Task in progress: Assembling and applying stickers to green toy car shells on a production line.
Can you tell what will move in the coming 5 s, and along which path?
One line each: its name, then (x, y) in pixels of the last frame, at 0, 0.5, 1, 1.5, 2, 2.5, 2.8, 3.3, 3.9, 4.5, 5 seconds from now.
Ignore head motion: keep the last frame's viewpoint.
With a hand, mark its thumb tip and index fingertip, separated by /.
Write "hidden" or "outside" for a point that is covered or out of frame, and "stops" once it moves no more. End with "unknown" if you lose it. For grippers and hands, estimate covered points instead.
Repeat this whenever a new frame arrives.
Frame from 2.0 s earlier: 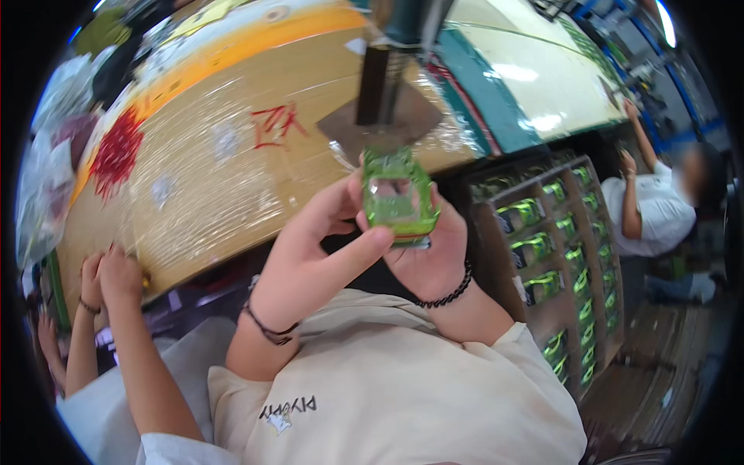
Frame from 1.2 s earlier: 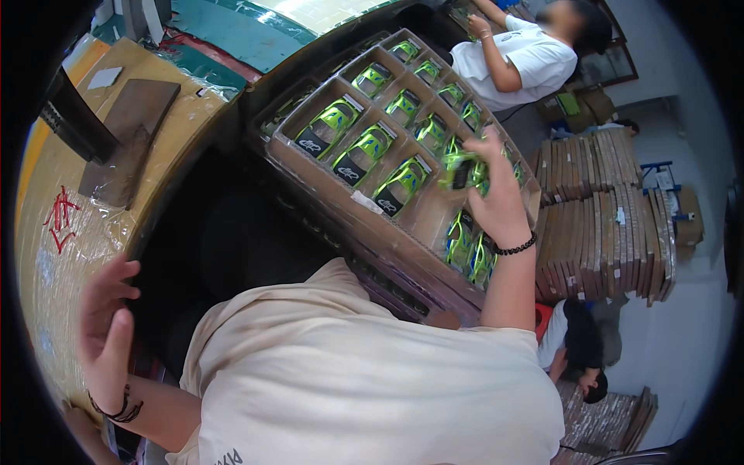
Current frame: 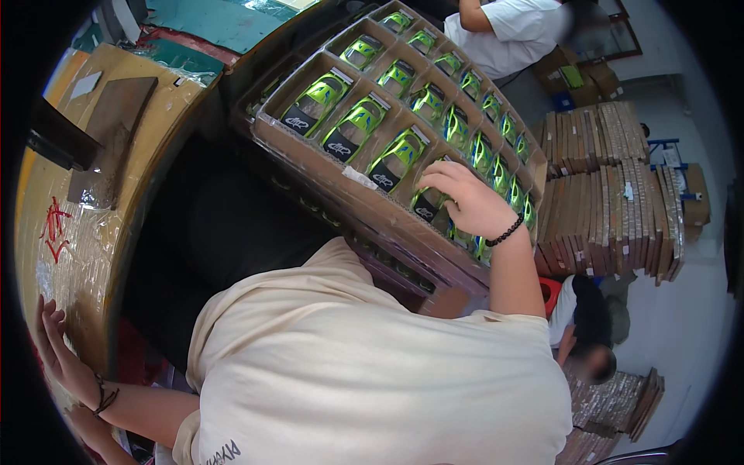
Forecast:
green toy car shell: (462, 234) (459, 210) (415, 177) (81, 329) hidden hidden hidden hidden hidden (77, 371) (77, 343)
left hand: (45, 321)/(40, 298) (48, 320)/(44, 302) (65, 313)/(58, 292) (137, 362)/(98, 267) unknown
right hand: (454, 203)/(428, 194) (459, 200)/(474, 184) (433, 202)/(440, 150) (128, 347)/(97, 287) (73, 293)/(56, 288) (57, 329)/(56, 326) (62, 329)/(60, 323) unknown

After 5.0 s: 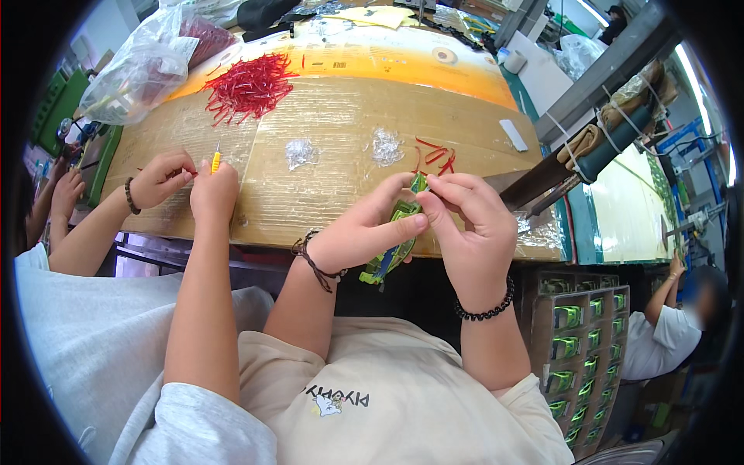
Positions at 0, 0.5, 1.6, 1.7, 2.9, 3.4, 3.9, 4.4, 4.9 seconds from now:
green toy car shell: (394, 232) (399, 231) (395, 238) (395, 238) (347, 212) (339, 205) (354, 219) (360, 230) (367, 234)
left hand: (420, 220)/(421, 180) (422, 223)/(421, 177) (424, 228)/(427, 193) (425, 228)/(428, 193) (315, 164)/(393, 164) (296, 152)/(356, 144) (333, 164)/(402, 172) (348, 184)/(399, 204) (357, 191)/(393, 194)
right hand: (424, 203)/(432, 182) (444, 199)/(440, 180) (448, 203)/(439, 193) (450, 203)/(440, 193) (399, 186)/(392, 156) (383, 174)/(388, 172) (399, 196)/(403, 195) (408, 184)/(416, 182) (403, 193)/(399, 194)

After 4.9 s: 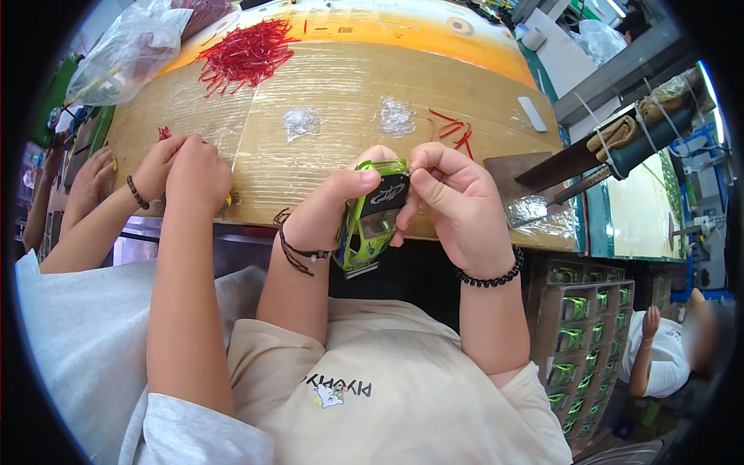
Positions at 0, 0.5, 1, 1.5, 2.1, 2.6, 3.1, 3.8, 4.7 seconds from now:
green toy car shell: (374, 216) (376, 216) (377, 216) (373, 227) (384, 224) (386, 251) (428, 239) (456, 287) (468, 290)
left hand: (364, 168)/(404, 171) (372, 166)/(405, 170) (379, 167)/(406, 169) (386, 191)/(395, 181) (382, 201)/(392, 176) (377, 276)/(393, 192) (431, 263)/(436, 190) (424, 330)/(468, 233) (441, 334)/(488, 235)
right hand: (417, 171)/(412, 172) (419, 168)/(411, 166) (417, 169)/(412, 168) (407, 200)/(413, 196) (407, 202)/(409, 188) (360, 289)/(373, 251) (393, 277)/(434, 243) (418, 318)/(478, 292) (418, 338)/(484, 293)

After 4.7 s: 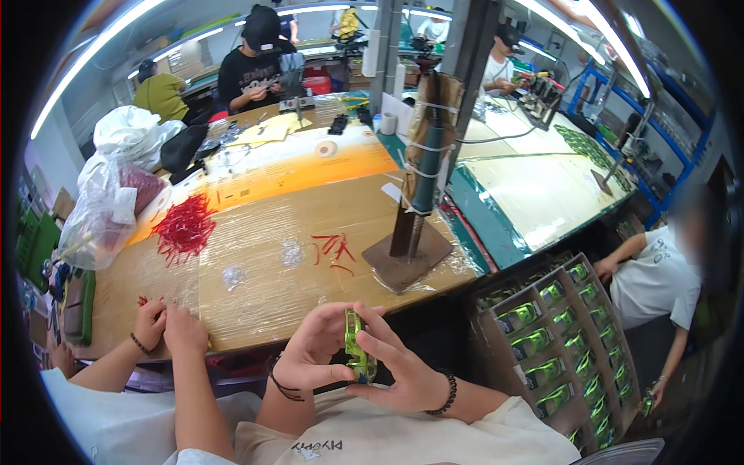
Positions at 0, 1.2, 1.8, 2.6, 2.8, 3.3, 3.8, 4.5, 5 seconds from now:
green toy car shell: (358, 345) (414, 301) (416, 294) (421, 291) (421, 290) (420, 291) (428, 292) (414, 294) (415, 292)
left hand: (355, 381)/(354, 305) (392, 288)/(404, 272) (389, 277)/(405, 266) (393, 272)/(413, 264) (396, 271)/(416, 263) (390, 272)/(410, 264) (393, 272)/(411, 265) (381, 277)/(395, 266) (378, 278)/(385, 262)
right hand: (352, 393)/(354, 341) (446, 290)/(421, 270) (451, 283)/(416, 271) (458, 280)/(421, 270) (458, 280)/(421, 270) (458, 280)/(420, 270) (465, 277)/(426, 268) (443, 283)/(409, 266) (449, 281)/(397, 272)

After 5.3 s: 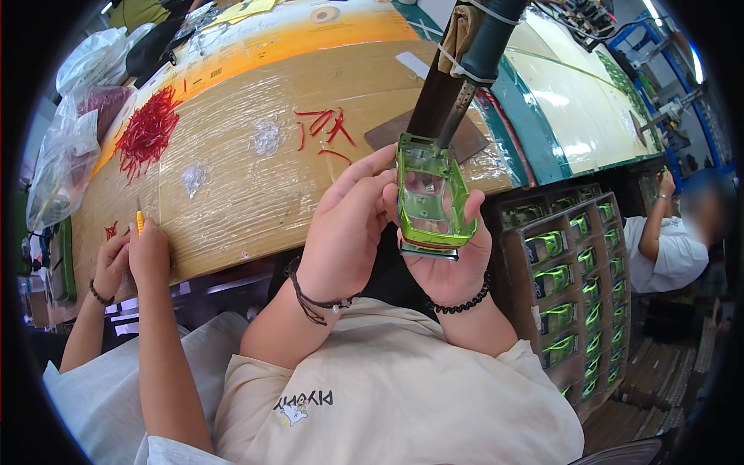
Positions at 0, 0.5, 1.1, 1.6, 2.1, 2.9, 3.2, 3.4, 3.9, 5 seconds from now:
green toy car shell: (434, 194) (428, 192) (435, 242) (568, 281) (565, 373) (554, 381) (551, 375) (551, 375) (551, 375) hidden
green toy car shell: hidden hidden hidden hidden (557, 406) (557, 406) (557, 406) (552, 403) (600, 386) (239, 233)
left hand: (387, 174)/(399, 152) (374, 171)/(389, 151) (350, 213)/(366, 175) (268, 172)/(278, 150) (257, 160)/(272, 146) (254, 151)/(273, 138) (251, 149)/(270, 137) (252, 149)/(272, 138) (274, 181)/(286, 167) (225, 274)/(321, 242)
right hand: (481, 189)/(420, 160) (484, 183)/(416, 163) (491, 234)/(444, 190) (591, 292)/(609, 267) (566, 398)/(576, 365) (552, 391)/(549, 380) (578, 395)/(578, 389) (552, 398)/(559, 400) (592, 395)/(615, 384) (233, 156)/(228, 152)

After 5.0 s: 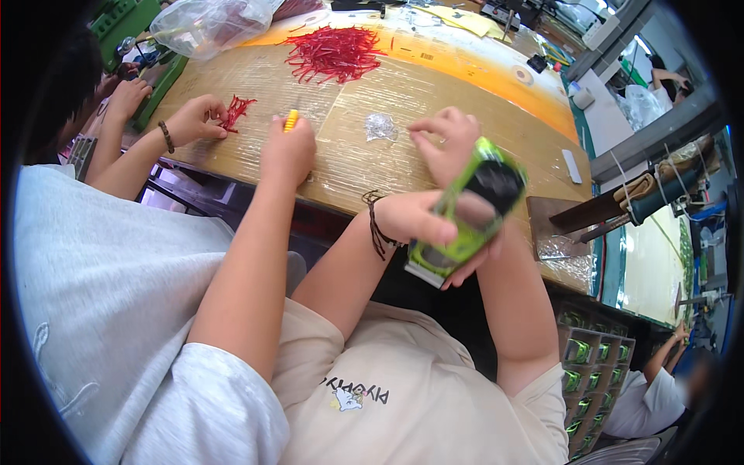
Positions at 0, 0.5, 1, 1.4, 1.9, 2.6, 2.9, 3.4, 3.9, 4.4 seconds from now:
green toy car shell: (467, 213) (471, 240) (465, 224) (463, 225) (472, 231) (470, 244) (470, 250) (467, 258) (464, 262) (477, 238)
left hand: (445, 236)/(492, 257) (430, 280)/(506, 265) (433, 240)/(497, 230) (438, 233)/(496, 227) (474, 253)/(509, 191) (480, 270)/(500, 223) (470, 277)/(509, 235) (472, 286)/(499, 258) (463, 291)/(496, 267) (477, 273)/(511, 226)
right hand: (418, 136)/(416, 130) (400, 148)/(405, 144) (496, 154)/(500, 154) (539, 193)/(541, 180) (551, 213)/(551, 199) (523, 233)/(530, 222) (520, 248)/(527, 241) (521, 261)/(526, 254) (515, 272)/(523, 267) (496, 250)/(515, 231)

